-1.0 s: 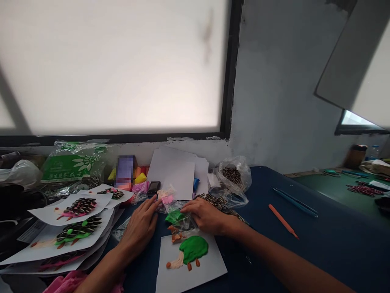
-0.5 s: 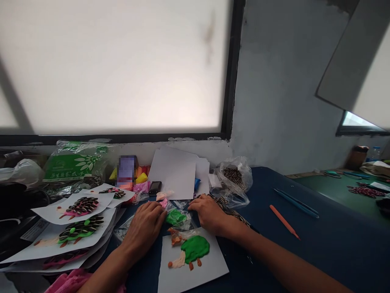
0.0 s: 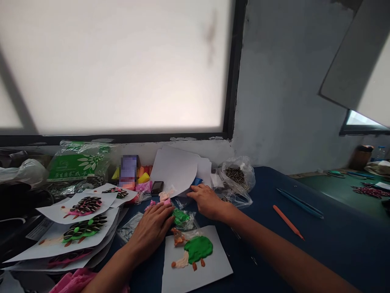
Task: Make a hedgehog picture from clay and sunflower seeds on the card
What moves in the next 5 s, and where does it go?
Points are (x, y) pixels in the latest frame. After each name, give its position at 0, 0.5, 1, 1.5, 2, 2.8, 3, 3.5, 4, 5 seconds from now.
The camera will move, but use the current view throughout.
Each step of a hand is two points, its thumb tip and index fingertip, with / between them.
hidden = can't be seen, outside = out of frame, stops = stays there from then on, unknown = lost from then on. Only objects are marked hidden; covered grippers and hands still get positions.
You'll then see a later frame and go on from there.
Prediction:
small bag of black clay: hidden hidden hidden hidden (183, 187) (162, 188) (169, 193) (172, 210) (170, 206) (179, 207)
small bag of brown clay: (179, 238) (179, 238) (179, 238) (179, 238) (179, 238) (167, 221) (162, 226) stops
small bag of green clay: (182, 218) (182, 218) (182, 218) (182, 218) (182, 218) (175, 205) (174, 204) (171, 201) stops
left hand: (173, 216)/(176, 208) (173, 216)/(173, 205) (173, 216)/(175, 203) (173, 216)/(174, 204) (170, 207)/(174, 196) (156, 192)/(156, 192) (162, 193)/(162, 191) (180, 202)/(177, 204) (175, 196)/(174, 201) (186, 198)/(182, 209)
right hand: (198, 200)/(186, 195) (187, 200)/(183, 199) (186, 202)/(180, 201) (186, 205)/(187, 206) (189, 188)/(184, 189) (178, 225)/(167, 229) (182, 209)/(171, 213) (178, 210)/(182, 215) (180, 204)/(185, 210) (181, 198)/(188, 209)

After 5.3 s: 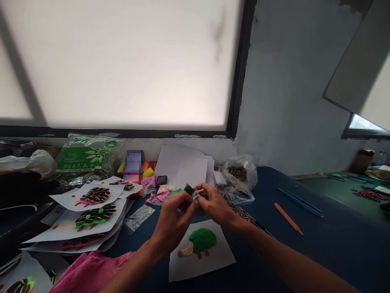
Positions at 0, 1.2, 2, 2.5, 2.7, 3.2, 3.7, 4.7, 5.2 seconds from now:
small bag of black clay: (191, 193) (183, 198) (182, 202) (181, 205) (180, 204) (181, 204) (180, 204) (179, 206) (180, 208)
left hand: (196, 201)/(195, 212) (186, 192)/(178, 195) (192, 203)/(187, 204) (192, 201)/(182, 202) (193, 202)/(185, 199) (192, 205)/(187, 199) (194, 203)/(190, 204) (194, 205)/(191, 205) (194, 208)/(188, 207)
right hand: (193, 198)/(192, 195) (193, 197)/(196, 195) (189, 208)/(187, 210) (190, 208)/(186, 206) (191, 206)/(187, 206) (191, 209)/(186, 208) (192, 209)/(186, 206) (192, 209)/(186, 208) (192, 209)/(191, 215)

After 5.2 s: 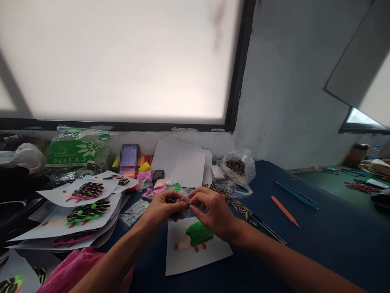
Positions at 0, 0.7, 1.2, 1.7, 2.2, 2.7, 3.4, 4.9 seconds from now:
tiny black clay ball: hidden (190, 190) (189, 193) hidden hidden hidden (187, 205) (184, 236)
left hand: (191, 203)/(185, 202) (180, 188)/(183, 186) (190, 191)/(184, 200) (194, 191)/(200, 203) (190, 183)/(204, 200) (198, 205)/(198, 207) (192, 197)/(189, 214) (172, 223)/(179, 223)
right hand: (190, 203)/(189, 209) (190, 192)/(191, 196) (188, 196)/(189, 194) (187, 199)/(188, 190) (185, 201)/(189, 189) (188, 197)/(191, 196) (188, 206)/(188, 211) (192, 232)/(193, 237)

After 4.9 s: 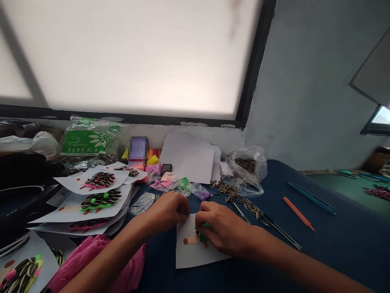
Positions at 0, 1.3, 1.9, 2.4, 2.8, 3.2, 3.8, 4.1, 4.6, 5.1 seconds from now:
left hand: (181, 218)/(187, 218) (182, 218)/(187, 217) (179, 215)/(184, 219) (176, 216)/(182, 219) (169, 220)/(177, 224) (168, 219)/(176, 225) (189, 206)/(198, 196) (186, 206)/(193, 197) (185, 198)/(187, 206) (187, 205)/(189, 215)
right hand: (201, 228)/(202, 234) (204, 236)/(205, 241) (224, 211)/(223, 218) (227, 213)/(222, 218) (225, 218)/(220, 223) (222, 218)/(219, 224) (232, 196)/(227, 200) (218, 195)/(215, 197) (211, 195)/(207, 197) (199, 222)/(193, 223)

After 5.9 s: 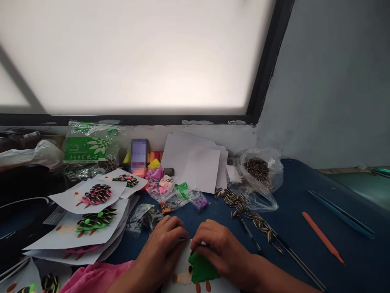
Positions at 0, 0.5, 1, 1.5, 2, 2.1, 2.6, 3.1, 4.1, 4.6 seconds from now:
right hand: (196, 246)/(193, 255) (196, 247)/(193, 255) (193, 250)/(191, 258) (194, 249)/(193, 259) (194, 250)/(195, 260) (195, 248)/(196, 257) (231, 207)/(229, 213) (235, 210)/(230, 215) (206, 257)/(198, 262) (204, 256)/(198, 262)

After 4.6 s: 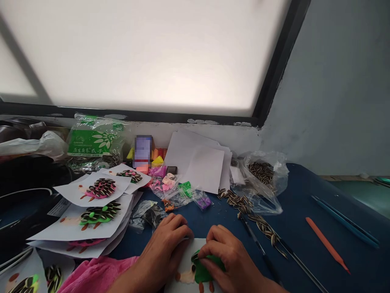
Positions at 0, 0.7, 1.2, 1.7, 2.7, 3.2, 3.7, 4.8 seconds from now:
left hand: (187, 235)/(193, 245) (186, 241)/(195, 249) (191, 247)/(190, 262) (193, 250)/(192, 264) (187, 229)/(189, 239) (192, 229)/(196, 238) stops
right hand: (208, 257)/(202, 262) (207, 257)/(205, 265) (206, 258)/(203, 265) (206, 252)/(203, 257) (221, 195)/(218, 199) (212, 251)/(207, 261) (209, 253)/(205, 264) (212, 249)/(214, 261)

